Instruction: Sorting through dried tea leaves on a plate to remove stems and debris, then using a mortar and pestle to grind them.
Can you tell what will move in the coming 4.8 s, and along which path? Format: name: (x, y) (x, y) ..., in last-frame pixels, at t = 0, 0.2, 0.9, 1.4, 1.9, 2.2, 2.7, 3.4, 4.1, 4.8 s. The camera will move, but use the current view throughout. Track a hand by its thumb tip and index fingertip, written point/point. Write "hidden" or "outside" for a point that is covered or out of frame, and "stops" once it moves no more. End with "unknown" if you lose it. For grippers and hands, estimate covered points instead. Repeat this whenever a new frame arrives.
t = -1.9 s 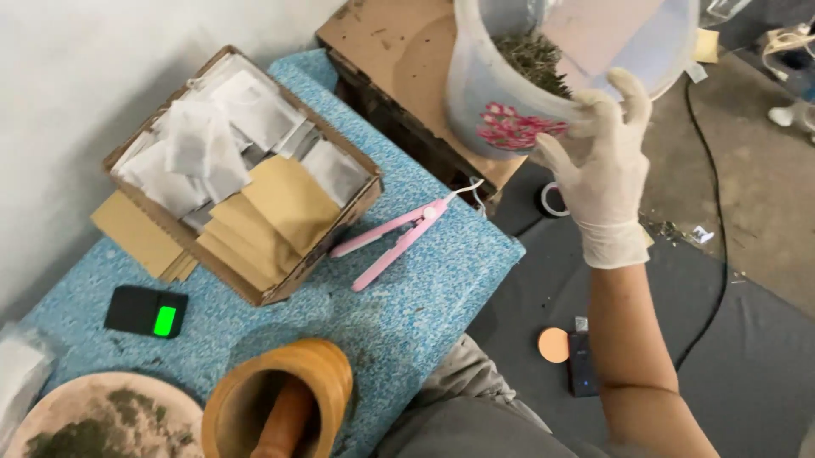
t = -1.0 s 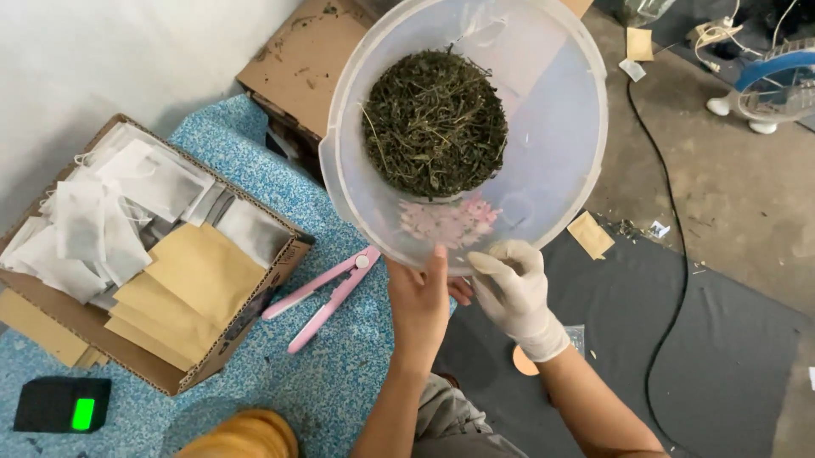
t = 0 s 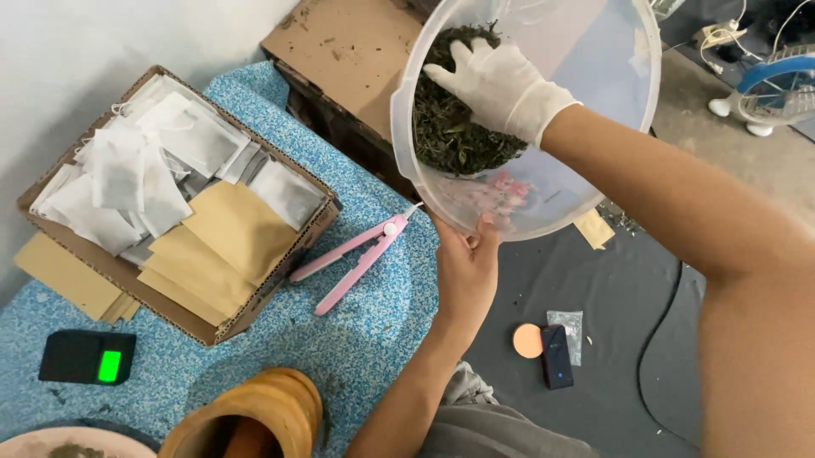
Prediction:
handful of dried tea leaves: (458, 112) (465, 101) (469, 126) (459, 130) (480, 151) (500, 166) (496, 157) (484, 163) (495, 154) (486, 164)
left hand: (487, 219)/(440, 181) (491, 217)/(438, 179) (487, 216)/(443, 179) (479, 215)/(433, 178) (479, 220)/(428, 183) (478, 227)/(420, 180) (480, 219)/(427, 172) (470, 209)/(419, 171) (474, 215)/(438, 171) (471, 209)/(420, 172)
right hand: (477, 103)/(444, 67) (488, 119)/(478, 117) (438, 121)/(431, 50) (498, 160)/(486, 155) (444, 126)/(466, 103) (427, 127)/(433, 126) (419, 135)/(409, 112) (398, 147)/(397, 124) (451, 153)/(415, 138) (460, 168)/(423, 127)

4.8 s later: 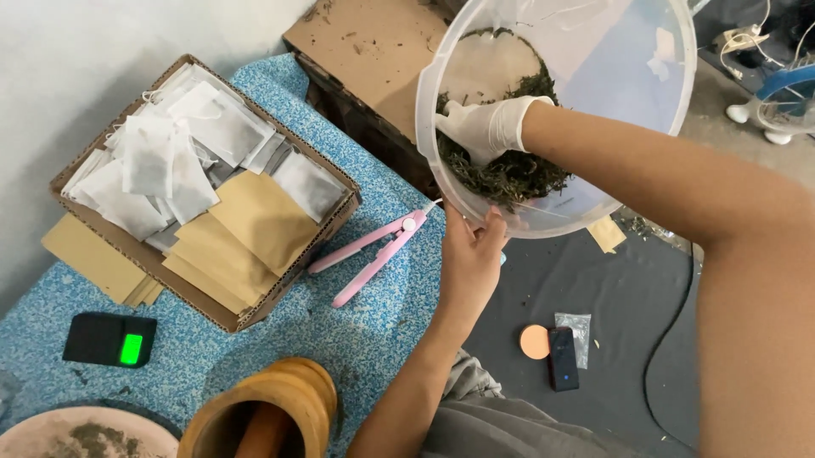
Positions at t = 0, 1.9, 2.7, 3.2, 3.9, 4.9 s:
translucent plastic bucket with flower print: (558, 112) (500, 46) (511, 52) stops
handful of dried tea leaves: (507, 165) hidden hidden (66, 392) outside outside
left hand: (497, 210)/(445, 171) (515, 86)/(433, 76) (485, 392)/(493, 346) outside outside outside

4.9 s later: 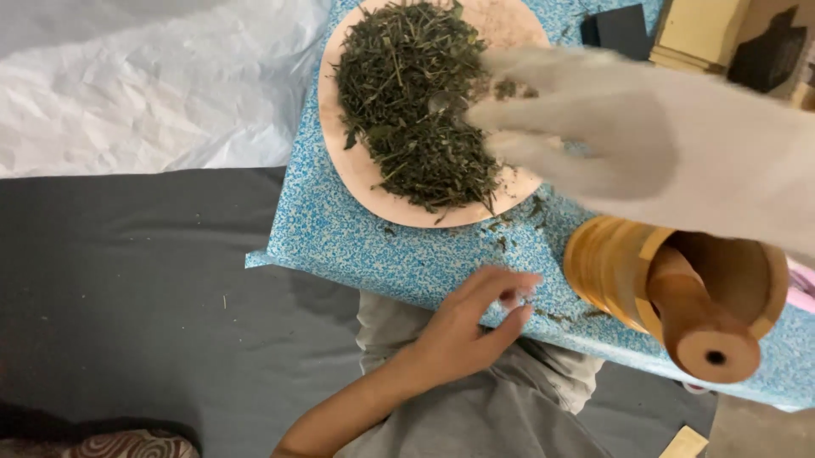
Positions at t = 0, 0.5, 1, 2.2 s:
wooden mortar: (669, 277) (711, 279) outside (719, 250)
wooden pestle: (694, 316) (688, 304) outside (762, 269)
left hand: (528, 312)/(542, 282) (641, 273)/(649, 223) (745, 349)/(752, 234) (416, 12)/outside
right hand: (509, 148)/(481, 130) (751, 374)/outside outside (493, 103)/(489, 99)

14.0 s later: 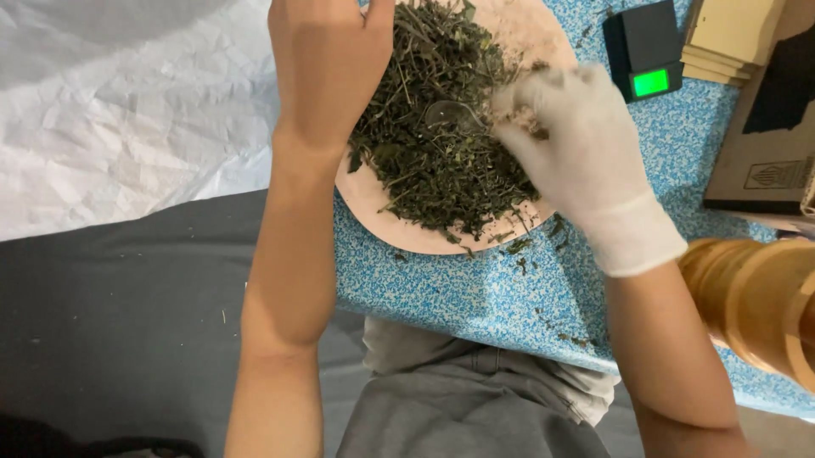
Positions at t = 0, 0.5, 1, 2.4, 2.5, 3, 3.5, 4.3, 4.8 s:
thin tea stem: hidden hidden hidden hidden (507, 167) (544, 162) (563, 147) (524, 48) hidden
right hand: (489, 121)/(495, 113) (510, 119)/(520, 129) (483, 11)/(489, 37) (489, 174)/(505, 166) (506, 171)/(517, 167) (559, 167)/(573, 161) (587, 154)/(598, 147) (549, 47)/(559, 58) (529, 83)/(535, 97)

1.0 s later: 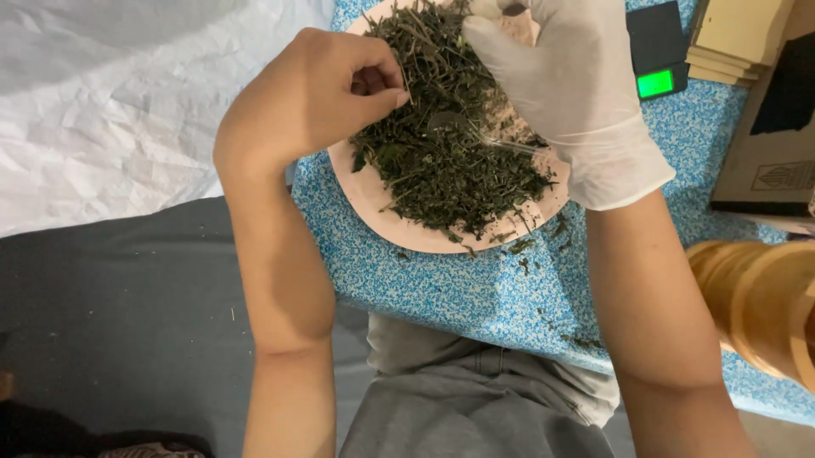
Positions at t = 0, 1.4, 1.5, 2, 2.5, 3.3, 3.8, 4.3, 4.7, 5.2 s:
thin tea stem: hidden hidden (510, 168) (547, 163) (566, 148) (528, 50) hidden hidden hidden hidden
left hand: (397, 90)/(394, 102) (447, 37)/(447, 34) (449, 36)/(448, 34) (499, 157)/(511, 144) (496, 141)/(473, 142) (486, 122)/(462, 135) (481, 110)/(457, 126) (428, 37)/(421, 41) unknown
right hand: (485, 14)/(490, 38) (492, 174)/(508, 166) (509, 172)/(520, 168) (562, 168)/(576, 162) (590, 154)/(601, 148) (552, 49)/(562, 60) (532, 84)/(537, 97) (495, 125)/(510, 129) (521, 96)/(540, 119) (506, 134)/(507, 114)

